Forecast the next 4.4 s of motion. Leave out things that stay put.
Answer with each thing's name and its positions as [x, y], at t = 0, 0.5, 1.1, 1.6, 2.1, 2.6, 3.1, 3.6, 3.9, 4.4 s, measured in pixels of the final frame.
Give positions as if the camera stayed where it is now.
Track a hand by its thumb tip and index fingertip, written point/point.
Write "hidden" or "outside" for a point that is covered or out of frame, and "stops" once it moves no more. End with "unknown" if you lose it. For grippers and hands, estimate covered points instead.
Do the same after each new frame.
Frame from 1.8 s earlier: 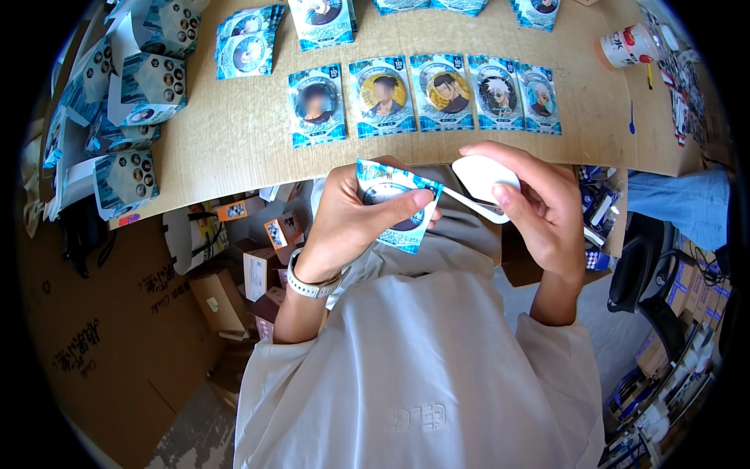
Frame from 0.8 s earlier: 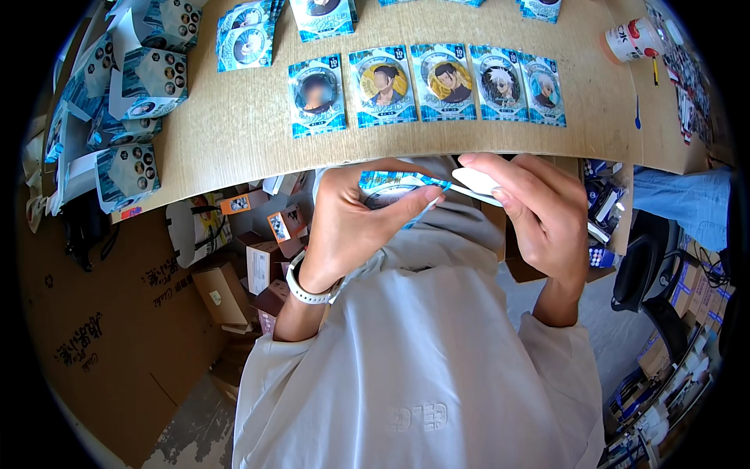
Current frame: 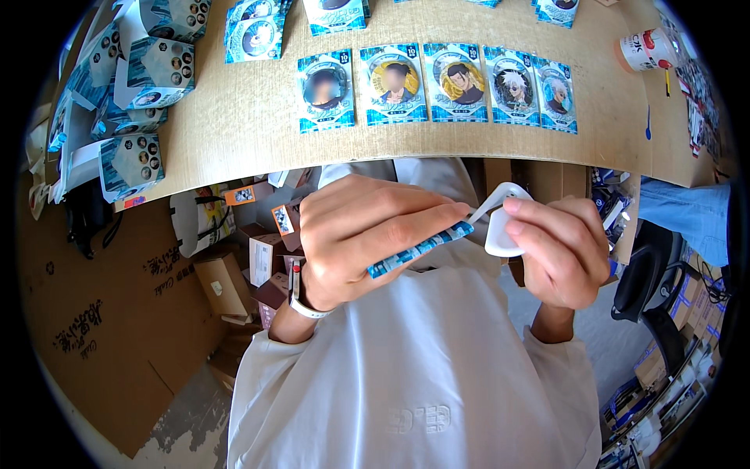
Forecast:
white letter opener: [502, 223] [513, 236] [510, 236] [498, 216] [510, 223] [507, 220] [502, 224] [493, 235] [504, 217] [501, 216]
blue anime foil packet: [420, 249] [429, 253] [430, 244] [425, 218] [428, 224] [434, 225] [433, 225] [442, 223] [447, 222] [445, 216]
left hand: [429, 236]/[452, 210] [444, 242]/[466, 222] [450, 234]/[466, 217] [451, 221]/[460, 201] [452, 236]/[456, 219] [455, 232]/[460, 212] [450, 233]/[457, 218] [458, 238]/[468, 223] [465, 226]/[472, 206] [459, 225]/[453, 211]
right hand: [501, 227]/[515, 216] [501, 247]/[524, 236] [499, 245]/[516, 234] [514, 213]/[512, 203] [511, 219]/[517, 205] [504, 219]/[514, 207] [506, 222]/[517, 207] [489, 231]/[502, 220] [504, 218]/[516, 202] [499, 213]/[507, 201]

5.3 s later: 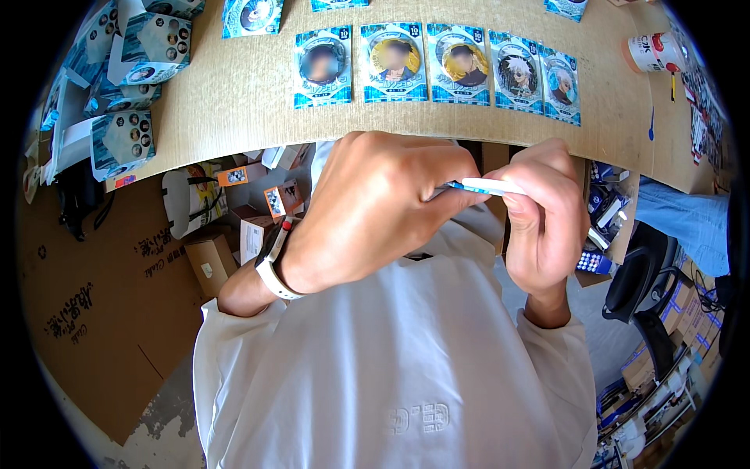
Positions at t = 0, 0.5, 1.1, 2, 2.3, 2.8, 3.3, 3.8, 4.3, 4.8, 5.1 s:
white letter opener: [495, 186] [492, 180] [559, 165] [522, 187] [525, 189] [528, 192] [530, 183] [533, 166] [524, 163] [516, 191] [532, 200]
blue anime foil packet: [451, 188] [471, 186] [448, 178] [427, 187] [430, 187] [432, 194] [382, 171] [403, 171] [398, 173] [385, 186] [378, 194]
left hand: [450, 196]/[452, 179] [452, 190]/[460, 173] [469, 203]/[480, 180] [445, 211]/[448, 205] [447, 212]/[451, 208] [450, 215]/[455, 207] [373, 156]/[426, 145] [324, 113]/[447, 137] [371, 131]/[445, 152] [364, 153]/[417, 181] [353, 152]/[405, 181]
right hand: [490, 183]/[501, 170] [498, 179]/[498, 163] [570, 171]/[564, 132] [499, 199]/[499, 171] [505, 197]/[508, 169] [509, 201]/[508, 178] [530, 183]/[515, 165] [547, 172]/[507, 142] [554, 172]/[501, 134] [479, 225]/[514, 143] [570, 229]/[495, 164]

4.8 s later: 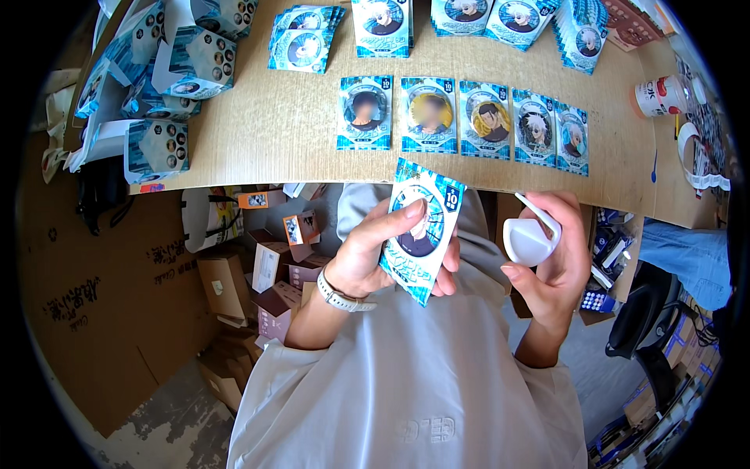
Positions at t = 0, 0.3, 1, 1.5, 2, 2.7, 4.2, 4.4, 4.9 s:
white letter opener: [530, 238] [543, 246] [530, 240] [530, 238] [530, 242] [539, 231] [521, 217] [533, 217] [528, 221]
blue anime foil packet: [421, 230] [414, 236] [413, 237] [414, 239] [416, 242] [419, 213] [434, 197] [435, 203] [435, 231]
left hand: [405, 200]/[447, 227] [396, 198]/[438, 226] [406, 196]/[416, 236] [406, 199]/[418, 239] [398, 211]/[442, 233] [356, 165]/[462, 161] [461, 224]/[407, 129] [456, 235]/[413, 149] [448, 236]/[462, 213]
right hand: [497, 266]/[530, 198] [572, 270]/[513, 215] [541, 242]/[504, 212] [515, 243]/[503, 212] [514, 247]/[504, 219] [525, 234]/[513, 213] [508, 219]/[514, 169] [523, 215]/[519, 171] [519, 223]/[508, 189]

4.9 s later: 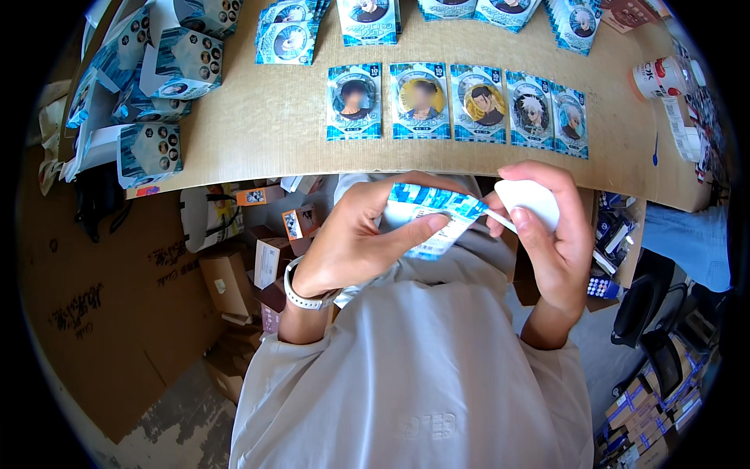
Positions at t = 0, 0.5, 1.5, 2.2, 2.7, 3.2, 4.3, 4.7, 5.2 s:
white letter opener: [526, 206] [522, 210] [520, 205] [520, 199] [525, 203] [520, 209] [498, 191] [493, 188] [504, 198]
blue anime foil packet: [429, 219] [430, 226] [438, 230] [440, 217] [440, 216] [445, 220] [456, 215] [454, 222] [448, 234]
left hand: [443, 224]/[456, 200] [450, 233]/[463, 205] [461, 229]/[464, 209] [463, 220]/[460, 201] [469, 229]/[465, 213] [474, 239]/[472, 223] [469, 227]/[467, 217] [465, 235]/[470, 222] [448, 253]/[446, 239]
right hand: [517, 208]/[504, 173] [517, 215]/[502, 185] [514, 207]/[496, 182] [513, 201]/[496, 174] [519, 205]/[501, 178] [516, 212]/[494, 185] [496, 202]/[501, 187] [493, 197]/[505, 198] [513, 200]/[514, 195]

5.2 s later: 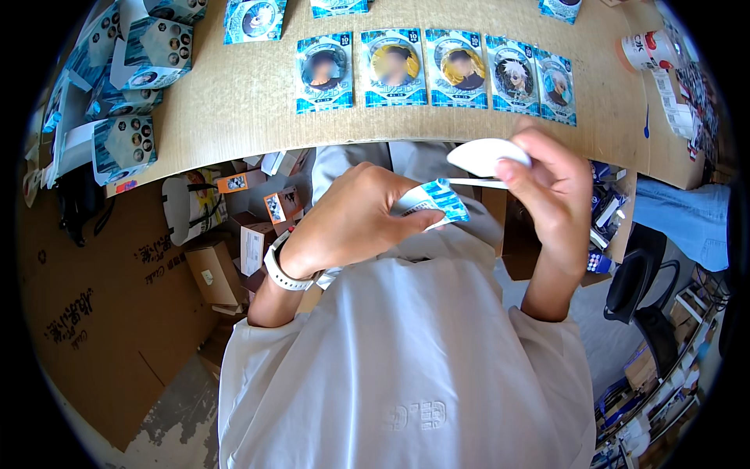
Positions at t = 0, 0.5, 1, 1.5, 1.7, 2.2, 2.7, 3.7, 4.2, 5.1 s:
white letter opener: [487, 159] [631, 127] [615, 123] stops
blue anime foil packet: [430, 205] [410, 192] [422, 225] [415, 245] [417, 245] [428, 244] [428, 236] [413, 206] [424, 180] [423, 160]
round yellow character badge: hidden hidden hidden hidden hidden hidden hidden [474, 175] [434, 187] [425, 164]
left hand: [431, 225]/[428, 211] [430, 216]/[458, 176] [438, 233]/[446, 194] [408, 258]/[431, 219] [413, 257]/[433, 222] [429, 262]/[435, 226] [427, 250]/[440, 209] [424, 210]/[410, 187] [414, 168]/[423, 147] [403, 157]/[416, 140]
right hand: [497, 165]/[499, 160] [631, 137]/[638, 129] [582, 160]/[581, 141] [428, 264]/[425, 243] [427, 262]/[429, 246] [439, 249]/[429, 240] [448, 228]/[437, 212] [501, 184]/[498, 161] [450, 184]/[450, 156] [450, 172]/[455, 141]

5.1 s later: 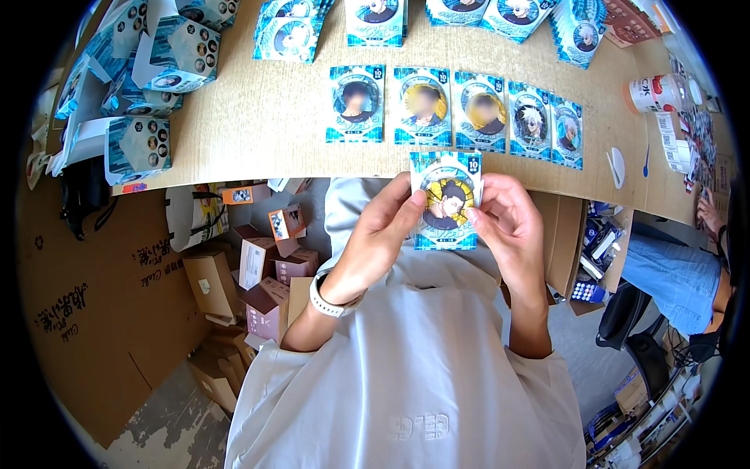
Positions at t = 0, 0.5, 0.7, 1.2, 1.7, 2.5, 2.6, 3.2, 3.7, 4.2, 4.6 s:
blue anime foil packet: [445, 200] [433, 194] [425, 190] [299, 110] [304, 105] [296, 99] stops
round yellow character badge: [445, 203] [435, 196] [427, 192] [301, 109] [305, 107] [297, 103] stops
blue anime foil packet: [286, 39] [286, 39] [286, 39] [286, 39] [286, 39] [286, 39] [286, 39] [289, 37] [249, 20] [341, 143] [408, 170]
left hand: [426, 196]/[438, 180] [416, 195]/[423, 189] [408, 189]/[414, 186] [282, 111]/[269, 88] [284, 109]/[271, 88] [366, 151]/[372, 52] [366, 151]/[373, 54] [297, 54]/[305, 11] [256, 24]/[242, 24] [334, 118]/[349, 110] [415, 161]/[422, 140]
right hand: [467, 211]/[474, 183] [460, 218]/[483, 169] [441, 243]/[459, 192] [430, 236]/[436, 188] [426, 241]/[424, 195] [423, 245]/[422, 199] [425, 245]/[423, 201] [422, 244]/[419, 200] [467, 222]/[474, 183] [614, 183]/[626, 165] [613, 174]/[622, 160]

